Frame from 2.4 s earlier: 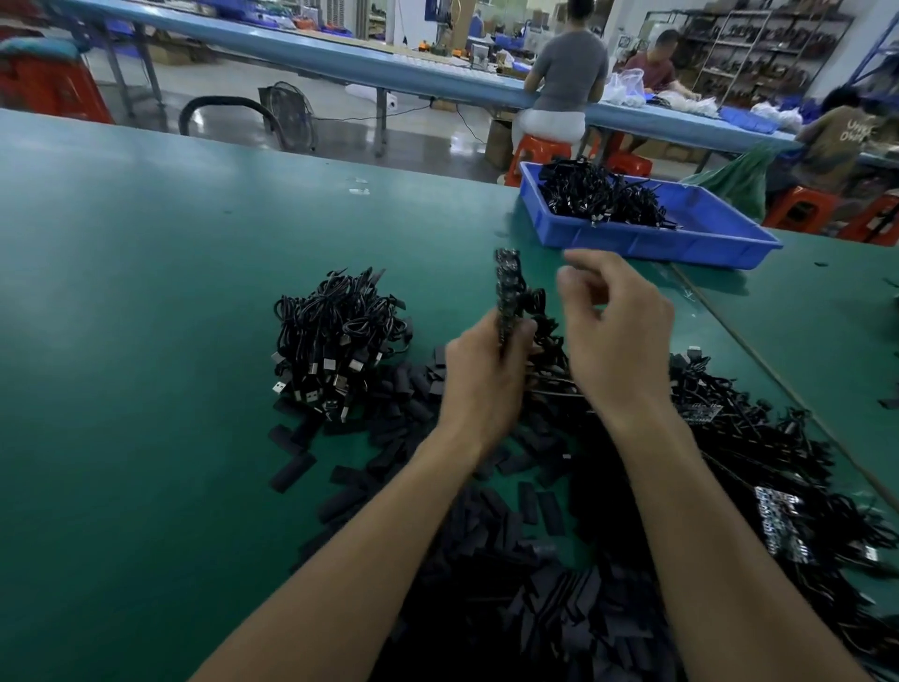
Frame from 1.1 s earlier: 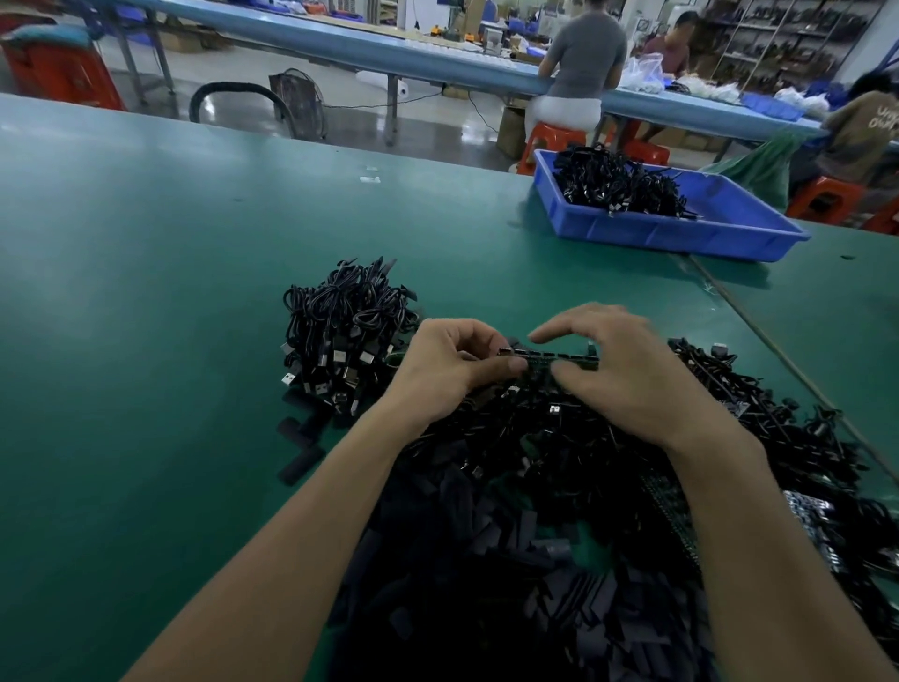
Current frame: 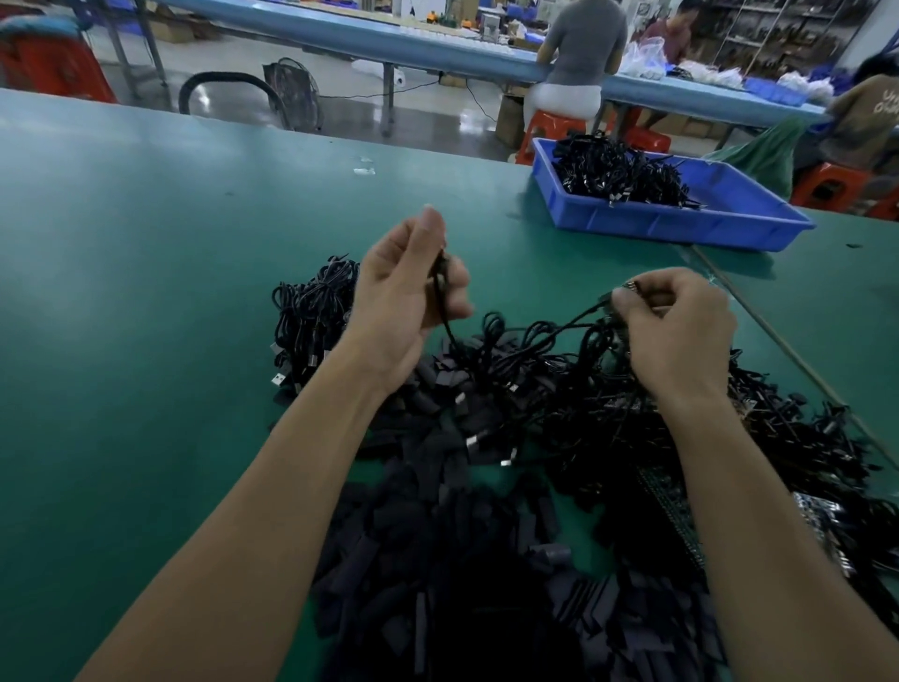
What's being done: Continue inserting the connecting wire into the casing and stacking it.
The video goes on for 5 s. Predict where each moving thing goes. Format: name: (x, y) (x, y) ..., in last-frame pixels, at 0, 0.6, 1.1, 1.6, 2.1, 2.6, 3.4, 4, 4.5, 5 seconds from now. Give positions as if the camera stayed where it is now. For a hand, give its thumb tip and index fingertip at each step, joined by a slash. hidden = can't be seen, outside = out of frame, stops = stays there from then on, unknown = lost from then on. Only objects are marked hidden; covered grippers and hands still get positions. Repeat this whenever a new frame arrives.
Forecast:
green circuit board strip with cables: (628, 298) (648, 368) stops
black USB cable with small circuit board: (444, 295) (452, 310) (429, 354) (442, 354) (447, 365) (447, 365) (463, 368) (463, 370) (458, 373) (459, 376)
black casing sleeve: hidden hidden hidden hidden hidden (476, 382) (498, 369) (501, 370) (491, 377) (492, 378)
left hand: (437, 214)/(454, 248) (450, 317)/(469, 295) (429, 360)/(441, 335) (439, 361)/(433, 355) (442, 372)/(437, 365) (438, 374)/(440, 361) (452, 371)/(450, 365) (452, 381)/(452, 370) (459, 382)/(451, 368) (448, 375)/(444, 388)
right hand: (616, 287)/(624, 285) (463, 393)/(457, 384) (427, 448)/(447, 410) (430, 439)/(465, 441) (463, 426)/(467, 434) (491, 386)/(478, 363) (480, 372)/(486, 350) (479, 379)/(485, 350) (469, 386)/(468, 363) (474, 383)/(472, 362)

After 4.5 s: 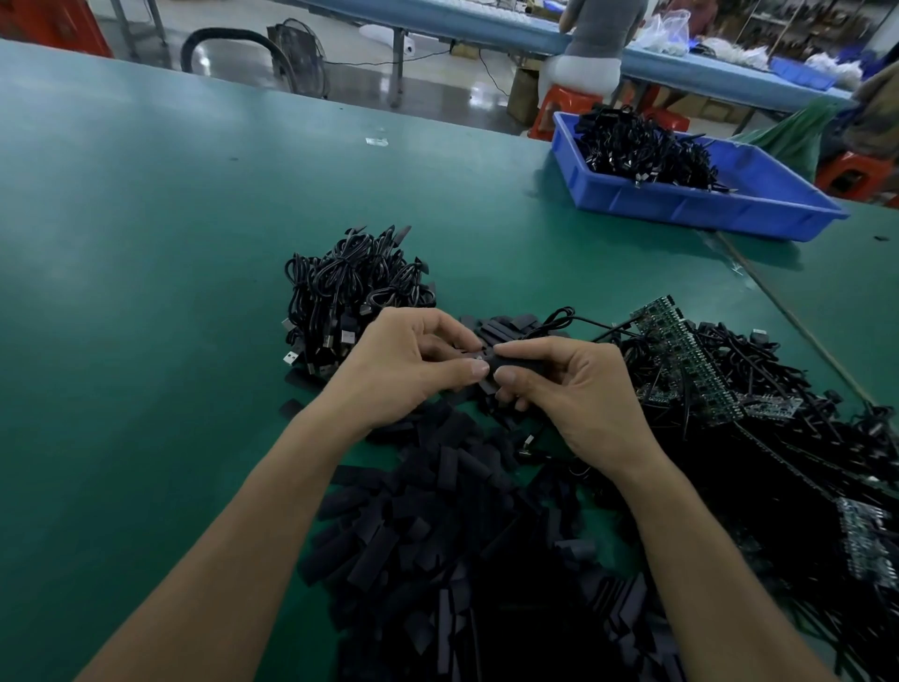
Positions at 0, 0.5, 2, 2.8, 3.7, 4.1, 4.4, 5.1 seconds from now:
green circuit board strip with cables: (687, 359) (687, 359) (687, 359) (687, 359) (656, 331) (573, 335) (548, 348) (561, 359)
black USB cable with small circuit board: (483, 357) (484, 360) (481, 343) (492, 331) (390, 281) hidden hidden hidden
black casing sleeve: (520, 363) (521, 364) (507, 318) (517, 303) (403, 236) hidden hidden hidden
left hand: (485, 367)/(476, 351) (472, 360)/(468, 373) (485, 349)/(489, 367) (501, 340)/(500, 347) (364, 269)/(352, 206) (483, 268)/(477, 276) (544, 354)/(517, 348) (539, 332)/(535, 350)
right hand: (496, 372)/(495, 348) (501, 369)/(500, 346) (483, 332)/(512, 288) (515, 312)/(533, 277) (646, 336)/(657, 287) (544, 338)/(556, 334) (525, 357)/(541, 337) (538, 353)/(555, 334)

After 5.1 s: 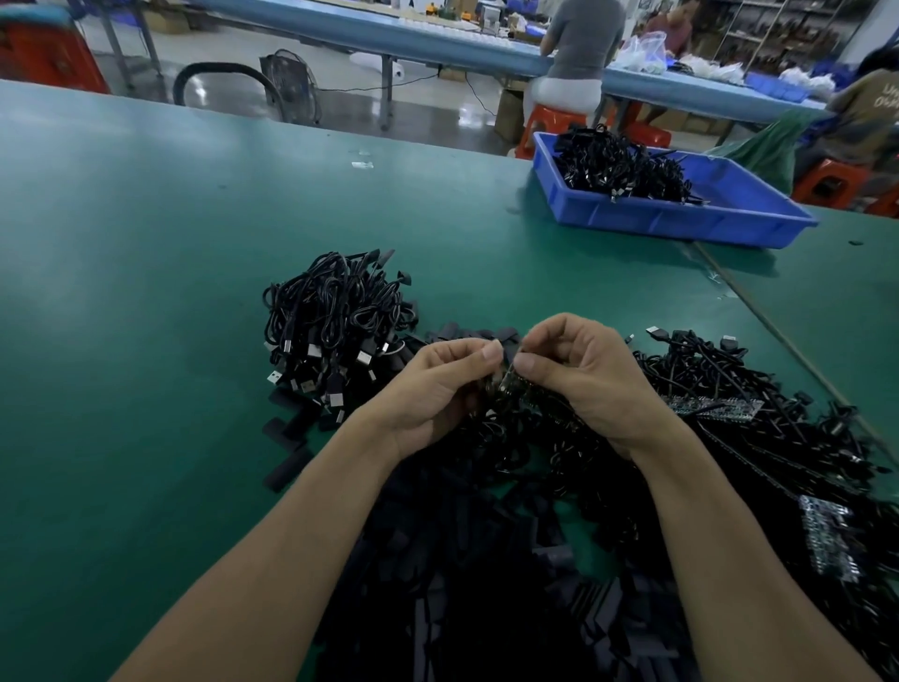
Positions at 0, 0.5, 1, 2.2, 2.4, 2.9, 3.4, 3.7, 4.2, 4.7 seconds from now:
green circuit board strip with cables: (517, 371) (610, 368) (616, 384) stops
black USB cable with small circuit board: (497, 368) (405, 318) (407, 288) (447, 335) (448, 338) (452, 344) (449, 356) stops
black casing sleeve: hidden hidden hidden (487, 338) (492, 337) (491, 345) (484, 356) (485, 356) (482, 360) (478, 360)
left hand: (507, 345)/(503, 363) (401, 228)/(439, 239) (391, 299)/(400, 294) (429, 339)/(435, 337) (433, 341)/(436, 340) (444, 343)/(443, 355) (436, 355)/(439, 354) (435, 355)/(435, 352) (442, 354)/(443, 356) (453, 358)/(442, 366)
right hand: (509, 366)/(523, 347) (580, 352)/(551, 312) (494, 411)/(484, 409) (474, 346)/(478, 322) (480, 340)/(484, 323) (477, 344)/(480, 328) (469, 364)/(466, 339) (471, 367)/(466, 342) (469, 364)/(467, 348) (485, 354)/(481, 349)

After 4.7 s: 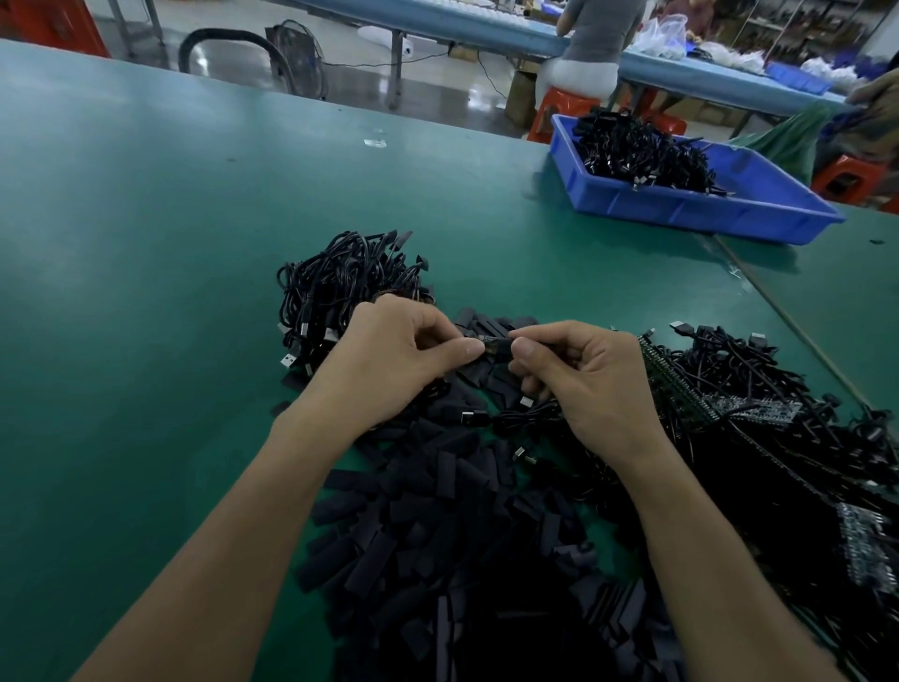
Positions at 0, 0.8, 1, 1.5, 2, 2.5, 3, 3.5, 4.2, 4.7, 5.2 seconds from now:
green circuit board strip with cables: (674, 381) (674, 381) (674, 381) (674, 381) (674, 381) (674, 381) (674, 381) (674, 381) (674, 381) (638, 348) (562, 356)
black USB cable with small circuit board: (480, 346) (485, 354) (487, 356) (489, 357) (490, 347) (485, 333) (495, 339) (500, 337) (453, 296) (380, 264) (376, 261)
black casing sleeve: (506, 349) (525, 357) (528, 358) (530, 355) (523, 338) (513, 312) (515, 314) (527, 313) (482, 270) (377, 212) (379, 233)
left hand: (479, 346)/(467, 354) (479, 352)/(473, 375) (483, 354)/(477, 377) (482, 359)/(485, 379) (484, 349)/(484, 372) (489, 333)/(495, 359) (497, 337)/(499, 360) (502, 337)/(501, 366) (461, 299)/(463, 317) (378, 227)/(361, 235) (514, 279)/(487, 292)
right hand: (512, 343)/(510, 338) (494, 359)/(492, 332) (498, 354)/(495, 338) (496, 360)/(494, 333) (500, 342)/(524, 296) (499, 328)/(538, 281) (525, 302)/(529, 285) (512, 315)/(508, 321) (542, 331)/(542, 283) (599, 352)/(618, 347) (540, 367)/(548, 356)

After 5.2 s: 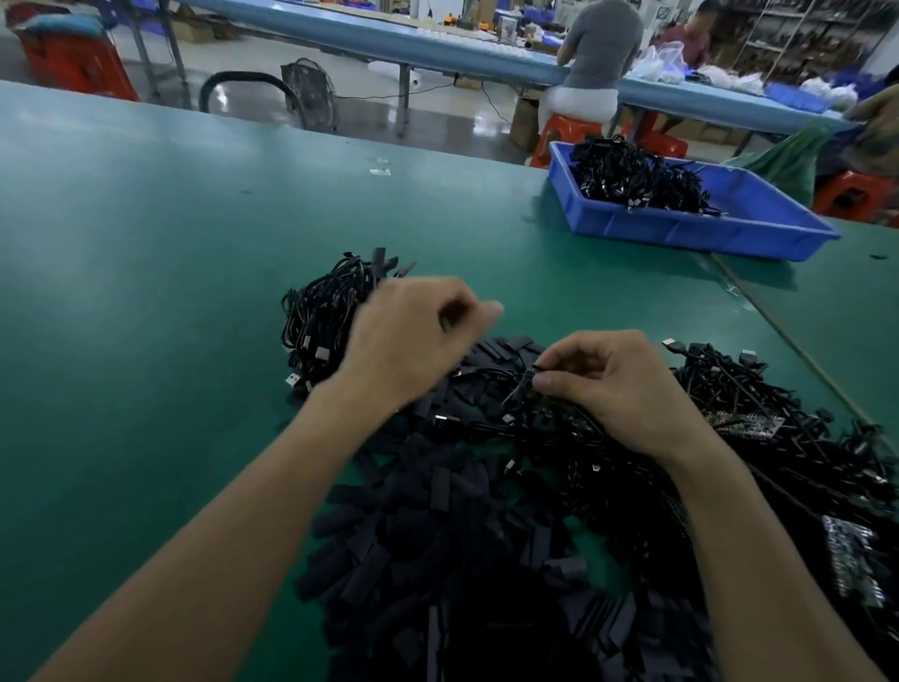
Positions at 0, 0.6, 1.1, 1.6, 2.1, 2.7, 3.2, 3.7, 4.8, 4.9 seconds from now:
green circuit board strip with cables: (541, 377) (546, 385) (615, 372) (656, 420) stops
black USB cable with small circuit board: hidden (534, 373) (453, 307) (445, 304) (453, 328) (466, 343) (474, 353) stops
left hand: (501, 305)/(478, 317) (532, 376)/(528, 390) (437, 288)/(453, 293) (425, 305)/(459, 300) (434, 334)/(440, 332) (448, 336)/(451, 340) (457, 346)/(458, 351) stops
right hand: (529, 387)/(535, 377) (536, 385)/(547, 363) (593, 334)/(611, 328) (513, 371)/(478, 357) (445, 411)/(453, 407) (494, 353)/(497, 334) (500, 359)/(508, 342) (494, 361)/(508, 342) (502, 355)/(508, 345) (502, 356)/(506, 349)

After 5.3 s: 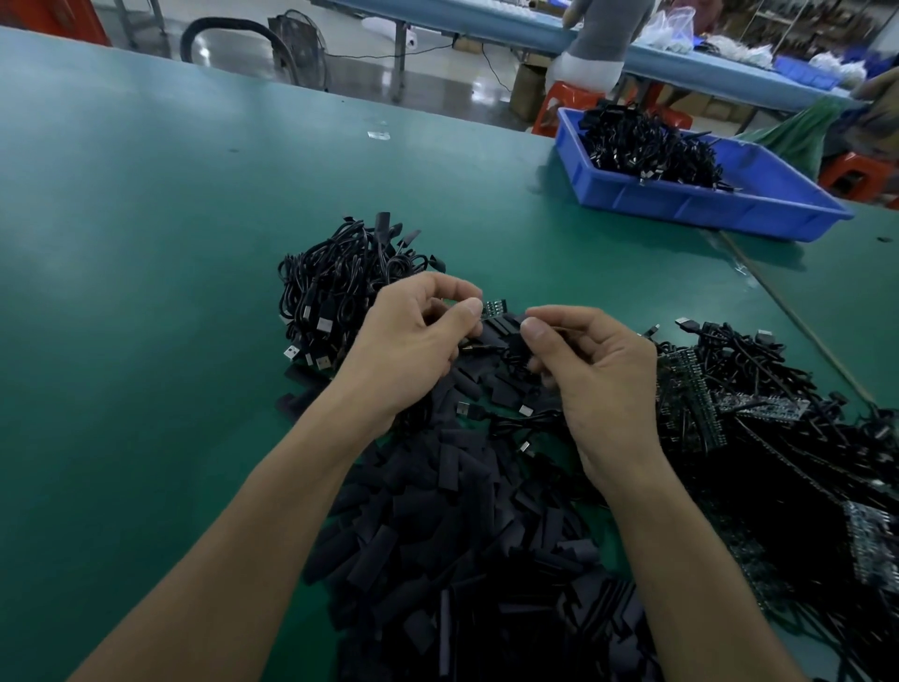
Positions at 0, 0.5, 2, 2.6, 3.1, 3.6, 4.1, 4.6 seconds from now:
black USB cable with small circuit board: (492, 308) (483, 299) (512, 320) (496, 328) (497, 339) (499, 331) (501, 342) (498, 338)
black casing sleeve: (538, 330) (532, 330) (558, 334) (545, 336) (541, 344) (544, 337) (551, 352) (530, 319)
left hand: (473, 304)/(478, 305) (498, 314)/(494, 323) (487, 319)/(494, 322) (502, 342)/(491, 323) (497, 335)/(495, 339) (500, 339)/(500, 322) (498, 351)/(504, 337) (512, 343)/(498, 329)
right hand: (521, 326)/(528, 317) (510, 335)/(513, 317) (525, 328)/(550, 289) (516, 340)/(517, 315) (518, 350)/(523, 320) (528, 334)/(532, 322) (516, 350)/(518, 319) (530, 313)/(546, 285)

